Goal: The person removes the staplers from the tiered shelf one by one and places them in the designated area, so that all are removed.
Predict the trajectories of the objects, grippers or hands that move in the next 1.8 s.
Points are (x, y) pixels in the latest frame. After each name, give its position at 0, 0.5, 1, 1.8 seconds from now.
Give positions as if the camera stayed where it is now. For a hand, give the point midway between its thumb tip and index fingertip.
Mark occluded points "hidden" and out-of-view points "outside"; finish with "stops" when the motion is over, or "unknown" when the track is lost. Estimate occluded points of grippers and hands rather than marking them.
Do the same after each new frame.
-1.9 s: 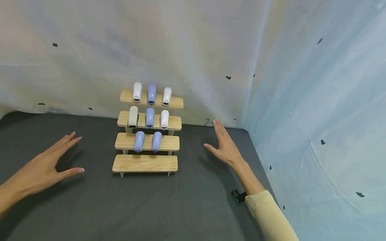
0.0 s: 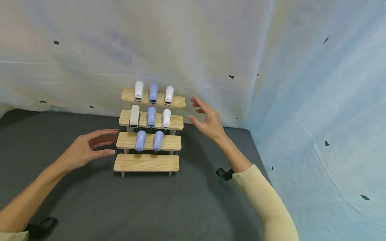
left hand: (112, 142) (118, 141) (122, 140) (123, 140)
right hand: (188, 106) (181, 100) (174, 96) (167, 92)

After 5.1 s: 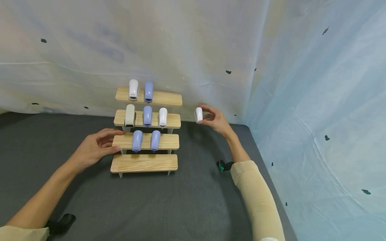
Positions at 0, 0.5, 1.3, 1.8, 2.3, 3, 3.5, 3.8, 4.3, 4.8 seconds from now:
small white stapler: (198, 115) (197, 120) (196, 124) (195, 125) stops
right hand: (196, 114) (195, 119) (194, 123) (193, 124) (192, 125) (192, 126) (196, 123) (198, 122) (198, 118) (196, 113)

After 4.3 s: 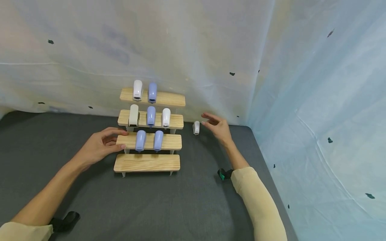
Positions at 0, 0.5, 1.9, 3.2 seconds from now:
right hand: (201, 119) (199, 114) (176, 98) (157, 91)

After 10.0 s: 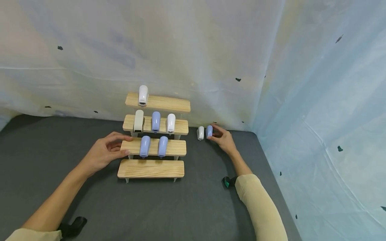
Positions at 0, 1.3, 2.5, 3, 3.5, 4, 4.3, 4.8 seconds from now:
right hand: (207, 131) (208, 131) (207, 122) (203, 119) (194, 113) (180, 109) (172, 105) (161, 98)

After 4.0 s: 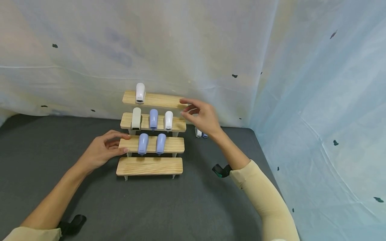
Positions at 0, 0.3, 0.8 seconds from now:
right hand: (178, 107) (169, 103) (158, 96)

